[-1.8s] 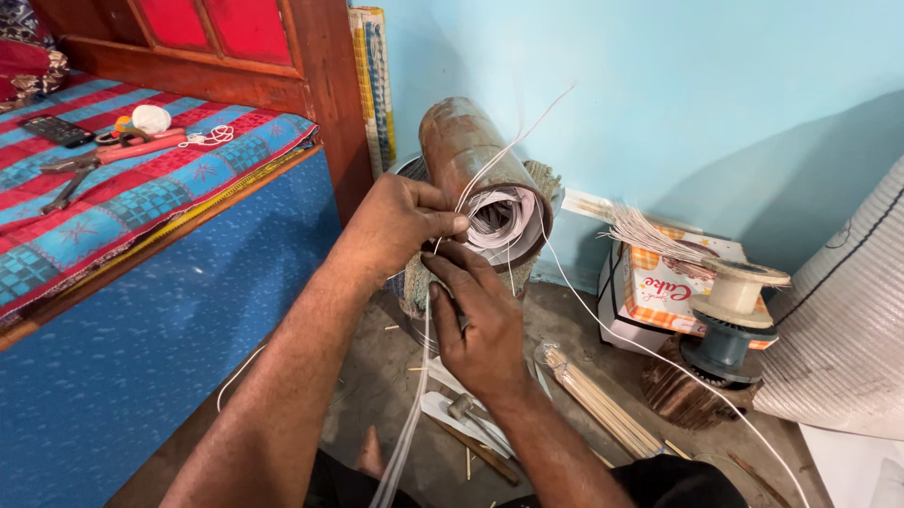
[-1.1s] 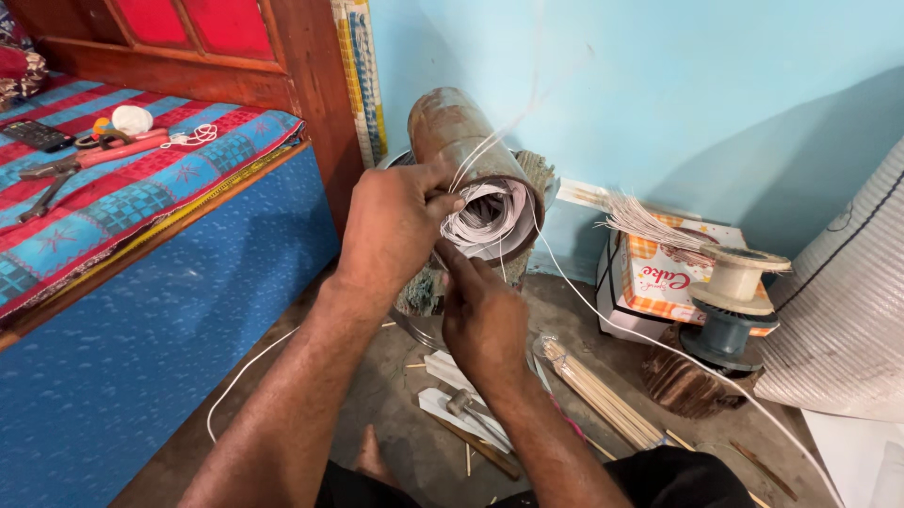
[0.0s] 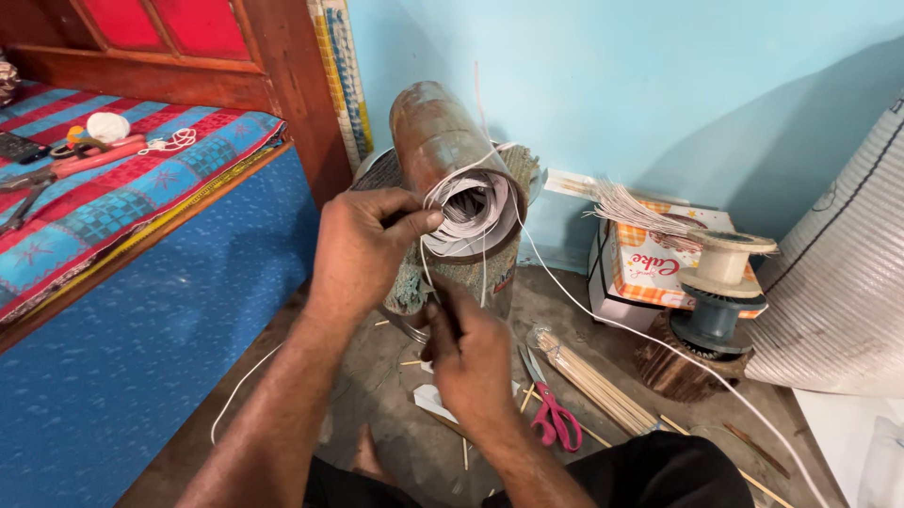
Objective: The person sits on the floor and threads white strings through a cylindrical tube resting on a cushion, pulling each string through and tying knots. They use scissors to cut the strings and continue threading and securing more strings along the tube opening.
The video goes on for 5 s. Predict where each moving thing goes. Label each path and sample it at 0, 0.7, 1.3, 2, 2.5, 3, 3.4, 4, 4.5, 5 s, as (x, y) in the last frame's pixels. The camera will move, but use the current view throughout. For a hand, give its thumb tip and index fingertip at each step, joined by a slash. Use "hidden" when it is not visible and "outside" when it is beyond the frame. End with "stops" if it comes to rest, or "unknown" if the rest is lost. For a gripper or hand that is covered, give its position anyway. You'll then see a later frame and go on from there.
bunch of white strings: (429, 212) (416, 192) (377, 208) (374, 269) (334, 252) (341, 289) (361, 209) (339, 232) (343, 253) (352, 254)
left hand: (434, 218)/(424, 210) (416, 209)/(410, 198) (376, 226)/(373, 216) (343, 270)/(351, 249) (324, 250)/(330, 248) (313, 287)/(312, 270) (341, 230)/(350, 214) (314, 248)/(315, 232) (326, 269)/(321, 227) (312, 275)/(318, 265)
right hand: (431, 309)/(427, 271) (515, 260)/(521, 256) (464, 282)/(470, 271) (369, 290)/(378, 264) (340, 293)/(342, 269) (341, 301)/(342, 286) (368, 205)/(382, 194) (337, 238)/(350, 228) (333, 266)/(338, 230) (342, 271)/(339, 259)

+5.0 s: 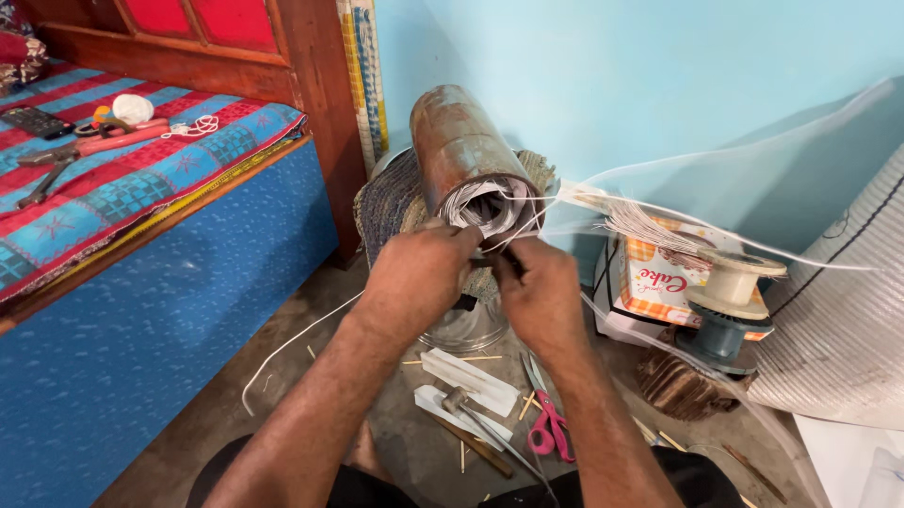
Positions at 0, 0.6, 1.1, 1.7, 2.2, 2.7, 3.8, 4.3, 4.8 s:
pink-handled scissors: (545, 412) (545, 412) (545, 412) (545, 412) (542, 406) (578, 431) (582, 335) (578, 460) (570, 375)
bunch of white strings: (520, 229) (551, 167) (577, 156) (696, 172) (565, 211) (571, 214) (578, 265) (541, 234) (541, 234)
left hand: (456, 257)/(465, 243) (511, 181)/(512, 167) (551, 184)/(566, 170) (634, 191)/(632, 194) (544, 221)/(542, 217) (537, 230)/(543, 219) (526, 253)/(578, 257) (518, 313)/(498, 270) (551, 375)/(550, 366)
right hand: (498, 253)/(495, 236) (554, 174)/(556, 152) (575, 146)/(572, 141) (721, 161)/(707, 161) (544, 429)/(552, 426) (568, 471)/(562, 459) (547, 375)/(550, 391) outside/(531, 441) (592, 392)/(566, 363)

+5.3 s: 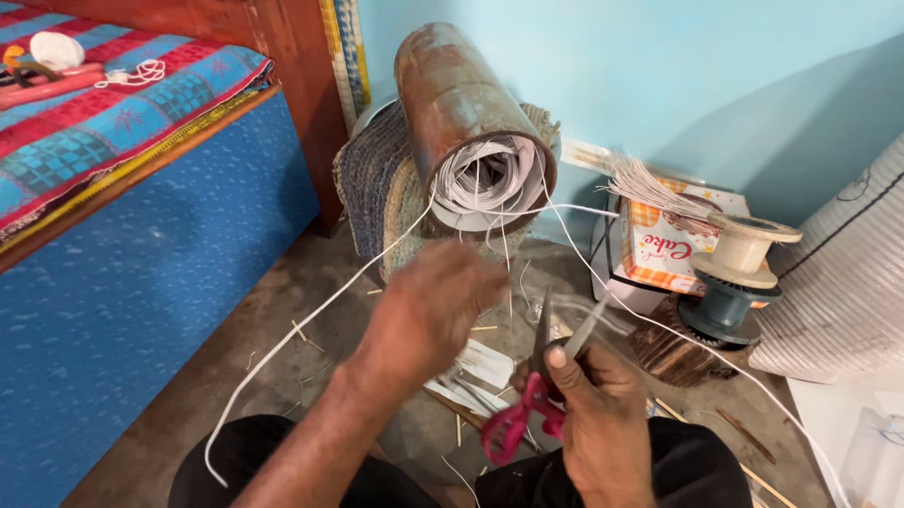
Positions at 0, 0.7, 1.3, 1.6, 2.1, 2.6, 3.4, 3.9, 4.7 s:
pink-handled scissors: (540, 381) (532, 419) (598, 311) (568, 303) (582, 317) (559, 448) (610, 376) (582, 317) (589, 394)
bunch of white strings: (501, 214) (485, 348) (474, 329) (480, 351) (494, 350) (483, 307) (472, 307) (478, 332) (550, 270)
left hand: (508, 292)/(503, 274) (485, 348)/(474, 342) (469, 327)/(470, 325) (478, 340)/(470, 337) (492, 342)/(492, 332) (492, 323)/(493, 311) (469, 330)/(483, 313) (474, 329)/(478, 318) (564, 277)/(563, 262)
right hand: (560, 352)/(547, 362) (500, 348)/(508, 383) (542, 342)/(564, 319) (513, 356)/(527, 335) (529, 356)/(550, 334) (557, 355)/(540, 383) (606, 271)/(594, 289) (507, 366)/(535, 339) (554, 343)/(562, 348)

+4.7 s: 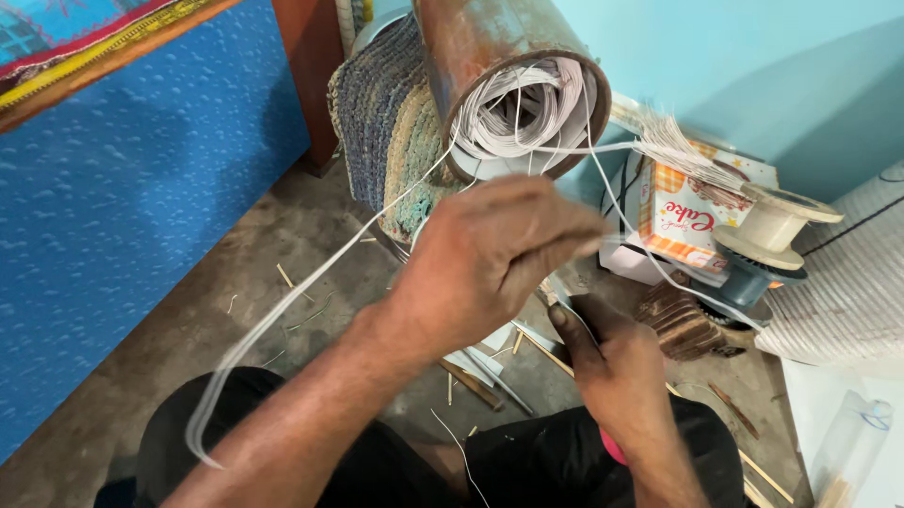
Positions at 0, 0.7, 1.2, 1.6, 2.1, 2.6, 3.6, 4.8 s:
pink-handled scissors: (590, 367) (590, 308) (602, 270) (591, 285) (593, 399) (580, 378) (599, 348) (527, 369)
bunch of white strings: (600, 237) (536, 265) (537, 288) (532, 299) (548, 268) (539, 262) (541, 272) (530, 270)
left hand: (593, 243)/(593, 226) (523, 271)/(518, 261) (520, 287)/(519, 275) (508, 281)/(515, 276) (524, 277)/(524, 258) (523, 266)/(518, 254) (525, 271)/(522, 256) (518, 284)/(524, 265)
right hand: (559, 311)/(565, 317) (561, 299)/(570, 292) (535, 300)/(554, 275) (522, 310)/(554, 290) (576, 311)/(561, 342) (593, 289)/(568, 312) (583, 288)/(569, 284) (548, 291)/(522, 324)

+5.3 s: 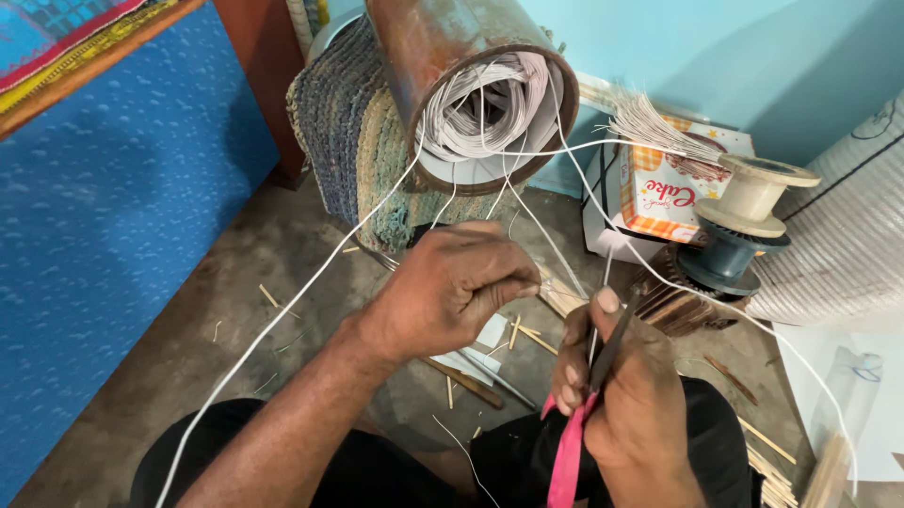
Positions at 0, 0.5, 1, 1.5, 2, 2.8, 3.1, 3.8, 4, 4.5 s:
pink-handled scissors: (585, 395) (619, 325) (642, 348) (561, 442) (624, 419) (556, 229) (557, 234) (622, 174) (652, 192) (524, 329)
bunch of white strings: (544, 289) (517, 298) (498, 292) (479, 300) (582, 173) (513, 229) (518, 234) (504, 229) (502, 232) (515, 212)
left hand: (530, 295)/(522, 283) (507, 300)/(503, 285) (495, 292)/(486, 281) (482, 307)/(492, 273) (568, 189)/(565, 160) (500, 230)/(500, 207) (498, 225)/(493, 214) (500, 223)/(504, 214) (501, 226)/(506, 212) (500, 221)/(497, 201)
right hand: (609, 297)/(573, 336) (560, 322)/(583, 316) (535, 364)/(561, 334) (551, 387)/(540, 411) (611, 352)/(587, 332) (499, 248)/(525, 219) (507, 247)/(530, 227) (549, 256)/(569, 225) (521, 264)/(545, 228) (535, 250)/(516, 285)

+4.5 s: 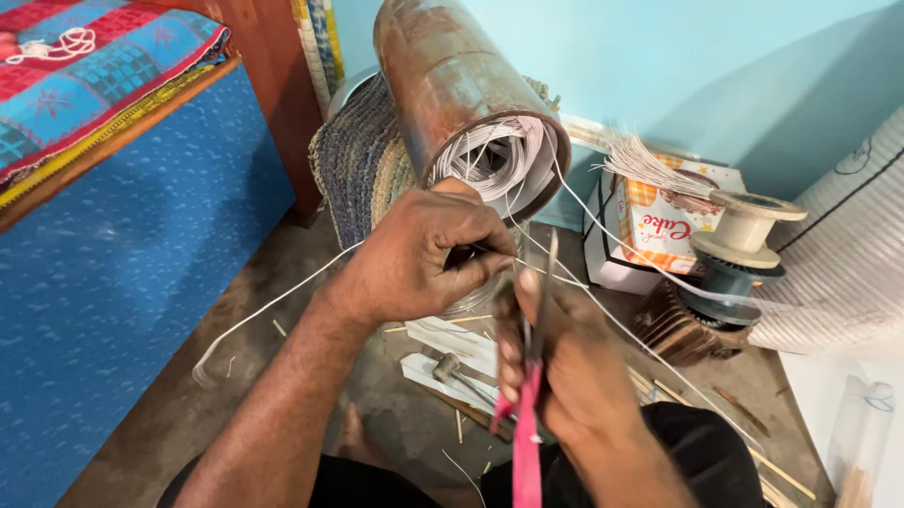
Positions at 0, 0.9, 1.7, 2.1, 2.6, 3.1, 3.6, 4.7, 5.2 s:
pink-handled scissors: (531, 370) (621, 319) (594, 328) (600, 347) (589, 406) (608, 317) (542, 445) (491, 480) (491, 480)
bunch of white strings: (520, 262) (513, 280) (519, 271) (525, 266) (514, 261) (516, 285) (482, 275) (487, 329) (478, 321)
left hand: (507, 267)/(503, 249) (504, 280)/(505, 262) (510, 276)/(511, 262) (519, 264)/(513, 252) (511, 259)/(507, 249) (507, 271)/(507, 262) (483, 293)/(478, 271) (468, 328)/(456, 324) (477, 312)/(482, 316)
right hand: (540, 292)/(523, 326) (560, 316)/(580, 306) (546, 303)/(569, 283) (554, 317)/(571, 299) (582, 300)/(573, 297) (528, 310)/(550, 288) (493, 468)/(496, 451) (526, 339)/(503, 328) (502, 330)/(496, 318)

